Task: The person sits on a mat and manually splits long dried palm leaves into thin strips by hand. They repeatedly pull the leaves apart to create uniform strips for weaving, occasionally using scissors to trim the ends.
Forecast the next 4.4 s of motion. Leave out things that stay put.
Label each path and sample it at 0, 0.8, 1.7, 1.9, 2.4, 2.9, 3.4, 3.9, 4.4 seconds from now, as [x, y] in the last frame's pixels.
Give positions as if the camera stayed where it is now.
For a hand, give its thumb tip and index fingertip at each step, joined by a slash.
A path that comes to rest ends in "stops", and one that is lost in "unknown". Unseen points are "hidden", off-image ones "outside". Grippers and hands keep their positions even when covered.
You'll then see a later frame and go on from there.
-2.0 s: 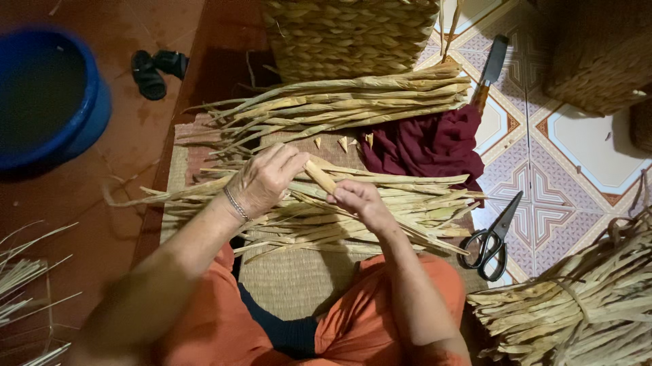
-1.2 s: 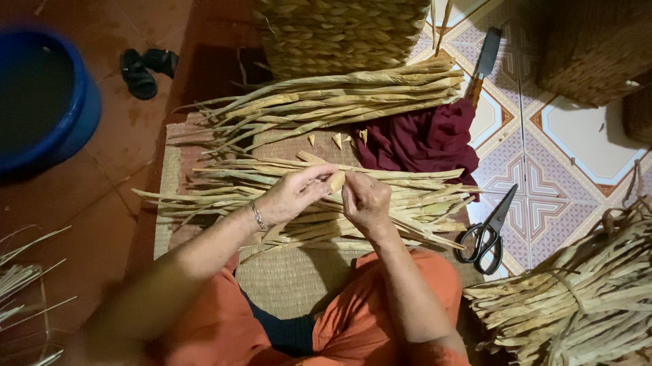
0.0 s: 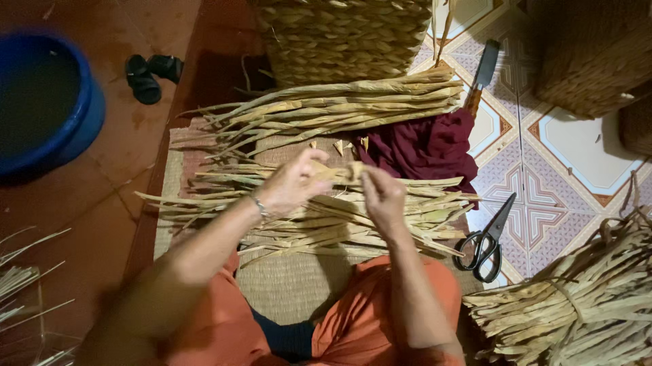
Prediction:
long dried palm leaf: [341, 175] [317, 168] [324, 174] [332, 182] [348, 192] [348, 192] [349, 197] [344, 199] [329, 180]
left hand: [322, 183]/[321, 169] [301, 162]/[309, 152] [315, 171]/[317, 168] [320, 175]/[324, 184] [348, 205]/[350, 184] [348, 200]/[352, 185] [346, 199]/[357, 190] [342, 194]/[336, 193] [311, 193]/[311, 176]
right hand: [363, 174]/[355, 170] [340, 191]/[336, 188] [342, 190]/[343, 180] [354, 188]/[353, 185] [354, 192]/[351, 184] [358, 193]/[354, 188] [360, 197]/[355, 189] [350, 202]/[345, 193] [381, 178]/[381, 173]

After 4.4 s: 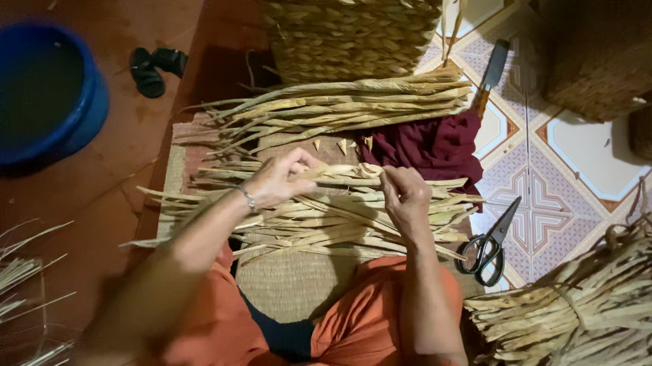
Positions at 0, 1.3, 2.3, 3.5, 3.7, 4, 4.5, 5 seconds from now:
long dried palm leaf: [331, 175] [320, 169] [337, 180] [341, 189] [340, 191] [335, 182] [307, 164] [298, 163]
left hand: [313, 188]/[313, 171] [314, 166]/[314, 161] [321, 177]/[321, 184] [341, 192]/[340, 185] [340, 189]/[336, 185] [334, 191]/[331, 182] [297, 170]/[295, 160] [307, 175]/[316, 166]
right hand: [384, 175]/[383, 170] [340, 183]/[342, 178] [355, 176]/[355, 173] [350, 188]/[349, 183] [346, 189]/[345, 185] [360, 176]/[352, 176] [378, 175]/[376, 173] [341, 192]/[340, 190]

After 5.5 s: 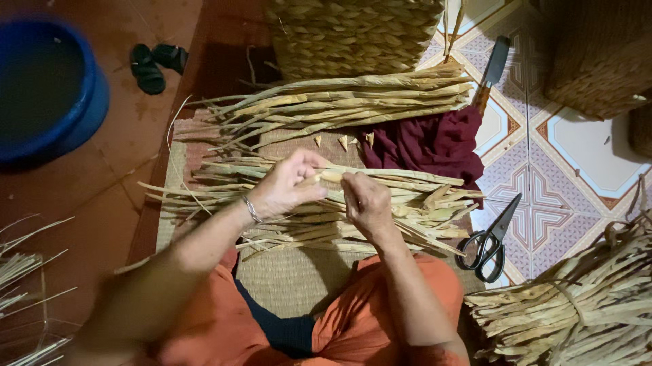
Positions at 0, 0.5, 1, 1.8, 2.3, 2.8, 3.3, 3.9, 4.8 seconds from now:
long dried palm leaf: [326, 177] [327, 182] [339, 184] [324, 173] [309, 171] [333, 182] [339, 152] [350, 181] [342, 182]
left hand: [323, 192]/[323, 168] [320, 182]/[319, 182] [336, 190]/[343, 175] [316, 185]/[313, 170] [301, 172]/[308, 163] [330, 189]/[327, 191] [340, 157]/[340, 157] [350, 192]/[343, 178] [343, 178]/[346, 174]
right hand: [343, 181]/[344, 179] [344, 185]/[344, 182] [349, 185]/[346, 180] [367, 171]/[357, 169] [342, 184]/[342, 177] [347, 182]/[344, 179] [357, 181]/[357, 177] [353, 186]/[347, 176] [350, 185]/[349, 177]

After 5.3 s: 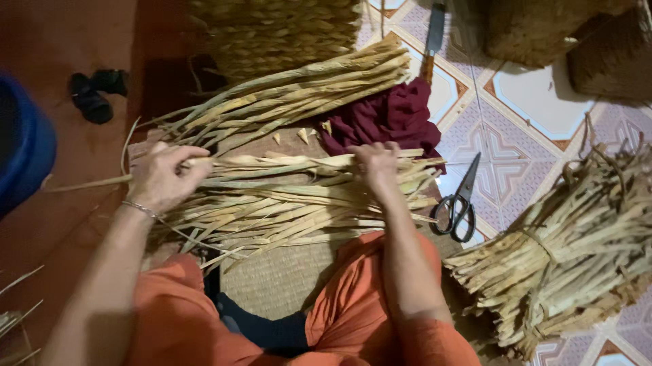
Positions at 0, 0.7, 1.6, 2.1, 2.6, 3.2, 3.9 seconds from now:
long dried palm leaf: [260, 162] [230, 171] [315, 237] [235, 89] [285, 97] [296, 85] hidden
long dried palm leaf: hidden hidden hidden hidden hidden [323, 164] [273, 165]
left hand: [206, 166]/[206, 157] [173, 188]/[174, 188] [257, 285]/[272, 261] [180, 109]/[185, 93] [301, 132]/[298, 90] [310, 177]/[310, 169] [258, 176]/[264, 153]
right hand: [355, 167]/[348, 146] [413, 135]/[402, 137] [440, 131]/[439, 135] [431, 47]/[433, 49] [421, 59]/[435, 51] [400, 128]/[400, 129] [298, 173]/[297, 160]

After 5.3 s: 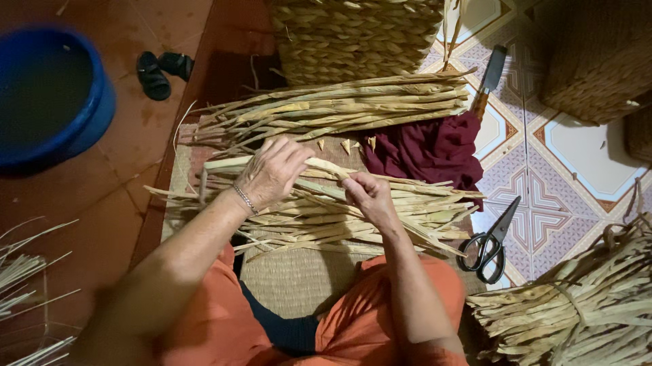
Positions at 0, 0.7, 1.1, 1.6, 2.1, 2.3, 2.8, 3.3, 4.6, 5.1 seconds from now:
long dried palm leaf: [314, 163] [316, 183] [313, 164] [325, 173] [326, 176] [338, 182] [345, 184] [341, 183] [319, 162] [320, 170]
left hand: [299, 167]/[307, 155] [314, 194]/[313, 196] [297, 164]/[305, 156] [316, 172]/[317, 178] [312, 173]/[319, 175] [329, 187]/[324, 187] [343, 192]/[347, 172] [338, 190]/[343, 174] [302, 156]/[313, 145] [304, 170]/[303, 177]
right hand: [345, 182]/[340, 186] [347, 174]/[343, 173] [335, 181]/[333, 177] [342, 182]/[341, 173] [341, 185]/[341, 180] [348, 183]/[349, 178] [354, 180]/[353, 172] [347, 180]/[347, 171] [345, 175]/[341, 166] [347, 178]/[345, 181]

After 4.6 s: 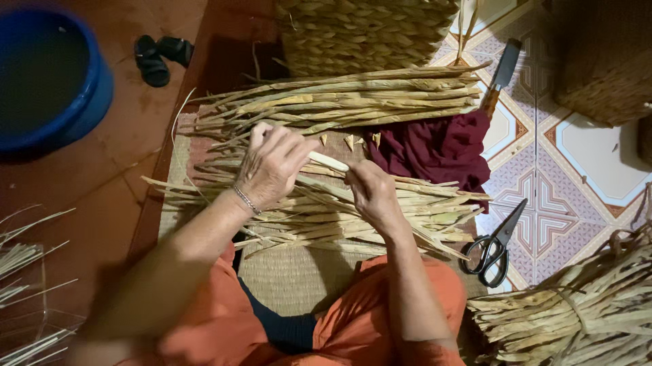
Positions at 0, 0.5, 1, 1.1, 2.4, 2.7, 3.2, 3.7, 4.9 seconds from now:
long dried palm leaf: [321, 159] [322, 166] [325, 163] [327, 163] [335, 180] [307, 163] [284, 149] [334, 176] [335, 180]
left hand: [303, 152]/[315, 141] [306, 165]/[304, 172] [314, 160]/[314, 153] [311, 164]/[314, 162] [336, 175]/[333, 172] [303, 168]/[303, 162] [302, 158]/[310, 150] [327, 184]/[324, 189] [328, 185]/[331, 178]
right hand: [348, 172]/[344, 163] [350, 175]/[347, 178] [342, 176]/[343, 168] [345, 174]/[346, 169] [340, 182]/[339, 181] [375, 170]/[370, 157] [338, 183]/[337, 173] [347, 173]/[347, 170] [346, 181]/[343, 176]

